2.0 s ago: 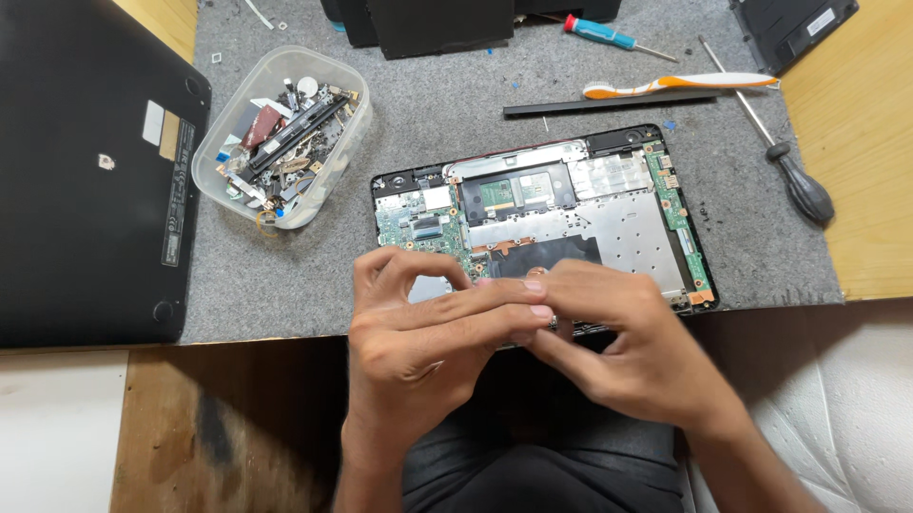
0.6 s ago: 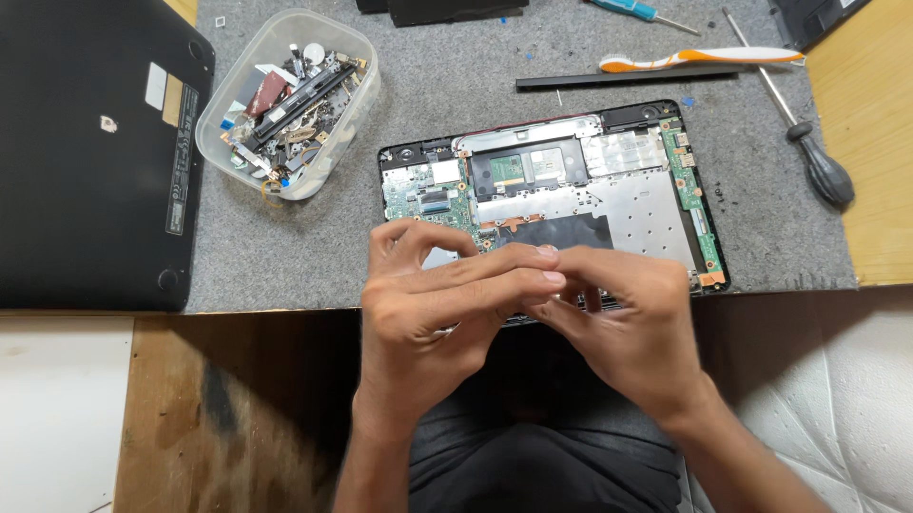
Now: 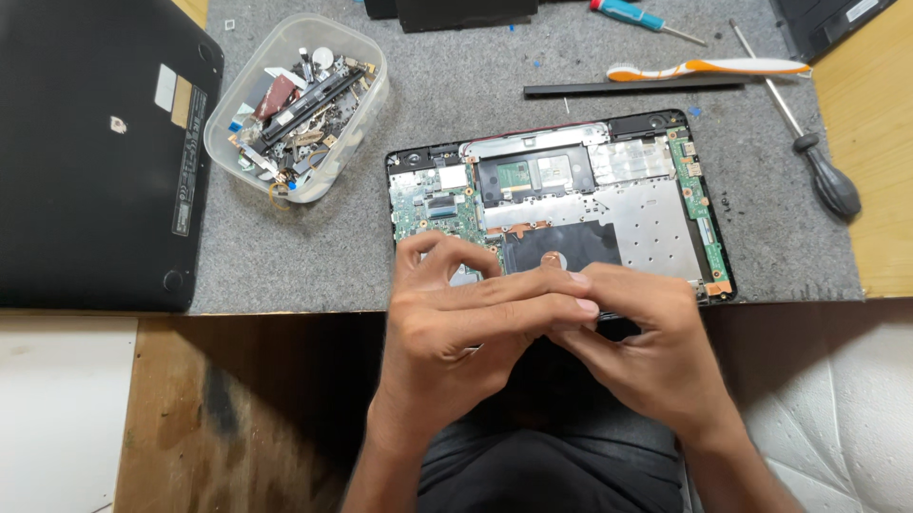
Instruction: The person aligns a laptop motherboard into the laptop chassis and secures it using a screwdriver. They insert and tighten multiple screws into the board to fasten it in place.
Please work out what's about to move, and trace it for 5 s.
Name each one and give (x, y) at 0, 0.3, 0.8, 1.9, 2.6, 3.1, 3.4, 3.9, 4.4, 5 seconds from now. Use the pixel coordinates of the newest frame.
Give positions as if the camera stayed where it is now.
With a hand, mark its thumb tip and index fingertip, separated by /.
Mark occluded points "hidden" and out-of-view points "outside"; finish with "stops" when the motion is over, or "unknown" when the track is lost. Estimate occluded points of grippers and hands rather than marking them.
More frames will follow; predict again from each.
teal precision screwdriver with red cap: hidden hidden (742, 235) (876, 234) (745, 331) (732, 339) (736, 342) (724, 337) (694, 339) (669, 339)
left hand: (543, 290)/(587, 303) (530, 288)/(562, 295) (534, 305)/(541, 244) (521, 303)/(526, 265) (607, 330)/(595, 321) (582, 328)/(581, 325) (579, 327)/(576, 298) (573, 316)/(566, 315) (572, 319)/(558, 318) (555, 304)/(549, 310)
right hand: (540, 315)/(553, 317) (528, 316)/(528, 293) (765, 227)/(744, 215) (881, 228)/(879, 221) (765, 337)/(753, 312) (746, 348)/(743, 319) (755, 349)/(750, 324) (734, 344)/(738, 317) (692, 348)/(696, 321) (655, 354)/(653, 319)

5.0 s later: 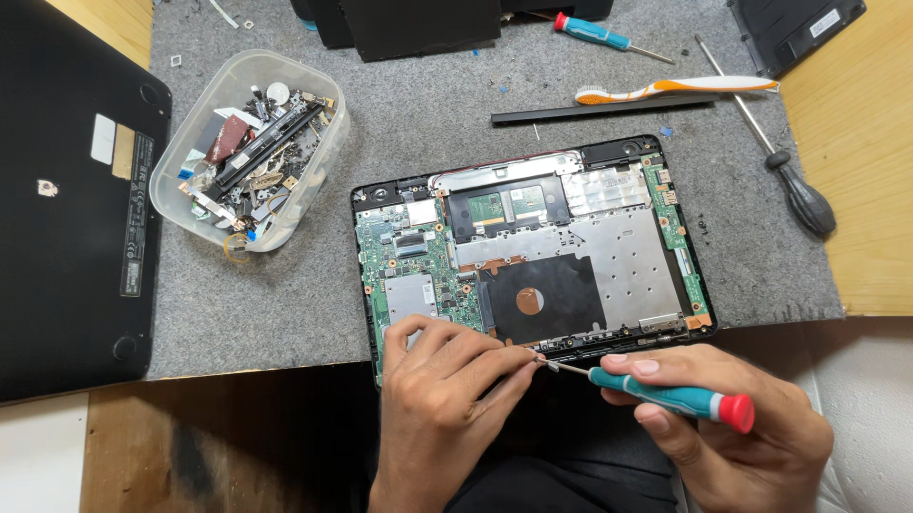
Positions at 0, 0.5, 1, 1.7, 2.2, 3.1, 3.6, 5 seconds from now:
teal precision screwdriver with red cap: (656, 390) (649, 328) (496, 163) (443, 171) (446, 172) (673, 332) (677, 371) (451, 179)
left hand: (535, 352)/(529, 359) (531, 346)/(514, 336) (421, 312)/(413, 279) (421, 311)/(411, 279) (419, 311)/(409, 278) (487, 383)/(484, 376) (493, 402)/(479, 379) (424, 285)/(416, 249)
right hand: (642, 409)/(638, 367) (646, 333)/(648, 306) (475, 174)/(491, 153) (427, 191)/(437, 167) (430, 195)/(443, 175) (678, 327)/(688, 301) (702, 380)/(695, 334) (433, 193)/(442, 177)

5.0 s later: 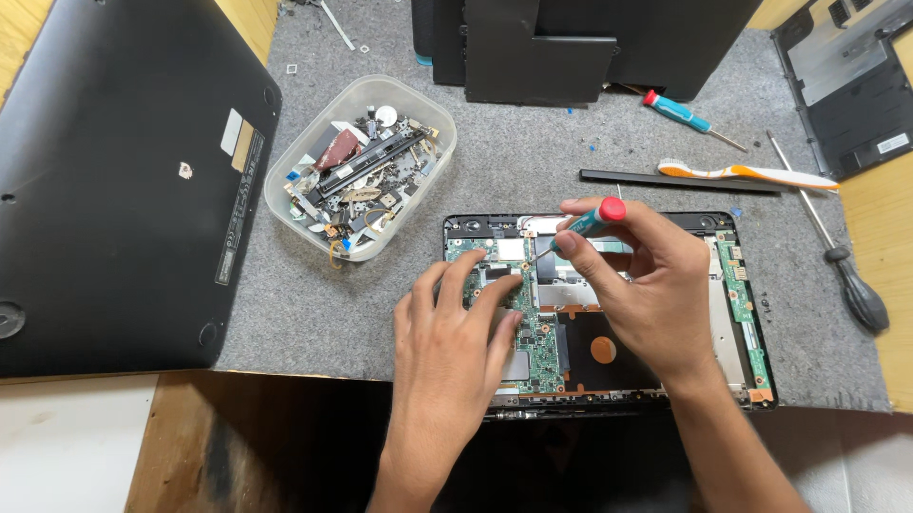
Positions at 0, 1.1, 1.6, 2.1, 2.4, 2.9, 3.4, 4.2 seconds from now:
teal precision screwdriver with red cap: (582, 227) (580, 226) (579, 234) (590, 251) (587, 255) (588, 254) (599, 249) (579, 234)
left hand: (516, 318)/(515, 283) (515, 319)/(513, 283) (515, 313)/(512, 256) (604, 227)/(611, 219) (597, 239)/(610, 227) (595, 242)/(617, 216) (628, 238)/(647, 209) (599, 224)/(608, 196)
right hand: (562, 237)/(572, 223) (563, 238)/(577, 219) (543, 244)/(567, 232) (554, 240)/(553, 213) (556, 260)/(555, 251) (563, 260)/(553, 252) (570, 256)/(572, 236) (567, 233)/(570, 228)

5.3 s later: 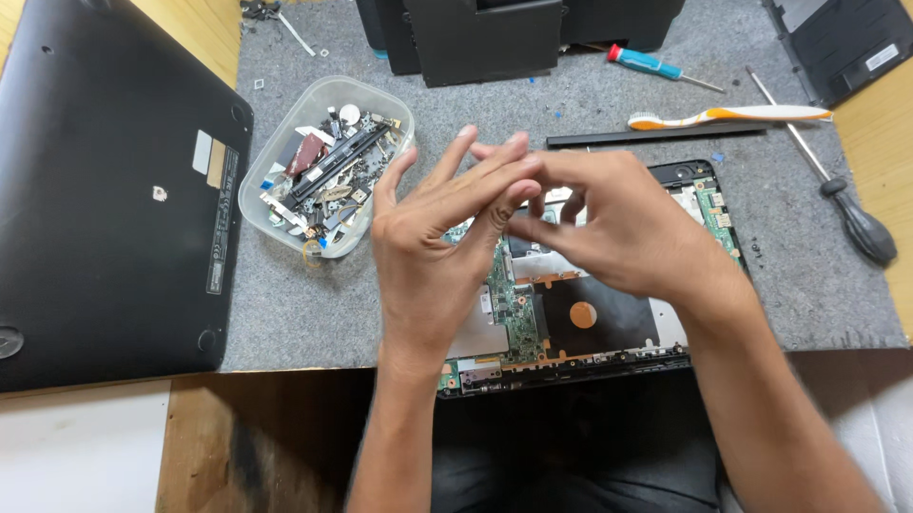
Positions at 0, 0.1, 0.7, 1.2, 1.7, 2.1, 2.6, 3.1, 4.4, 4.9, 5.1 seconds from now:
teal precision screwdriver with red cap: (515, 208) (515, 203) (521, 204) (524, 208) (542, 206) (903, 224) outside outside (809, 352) stops
left hand: (529, 195)/(536, 159) (526, 187)/(537, 159) (526, 184)/(542, 153) (529, 187)/(546, 159) (544, 199)/(555, 152) (507, 272)/(508, 234) (509, 275)/(513, 234) (506, 275)/(514, 233) (658, 359)/(660, 341) stops
right hand: (497, 222)/(486, 199) (496, 203)/(493, 201) (497, 203)/(510, 192) (507, 211)/(500, 212) (520, 209)/(522, 215) outside outside outside (834, 340)/(825, 337) stops

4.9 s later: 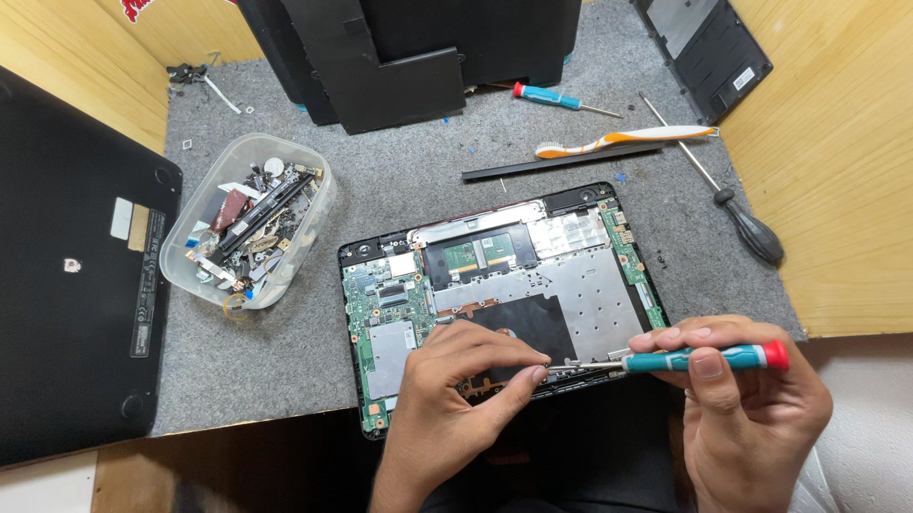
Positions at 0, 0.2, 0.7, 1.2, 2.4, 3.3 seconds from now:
teal precision screwdriver with red cap: (679, 361) (680, 361) (649, 359) (378, 213) (349, 232) (348, 250)
left hand: (544, 371)/(545, 364) (544, 373)/(546, 369) (531, 388)/(528, 373) (349, 342)/(335, 308) (315, 299)/(312, 284) (315, 308)/(314, 304)
right hand: (698, 350)/(697, 341) (693, 351)/(695, 345) (658, 357)/(659, 335) (359, 220)/(360, 201) (331, 224)/(346, 218) (326, 260)/(335, 245)

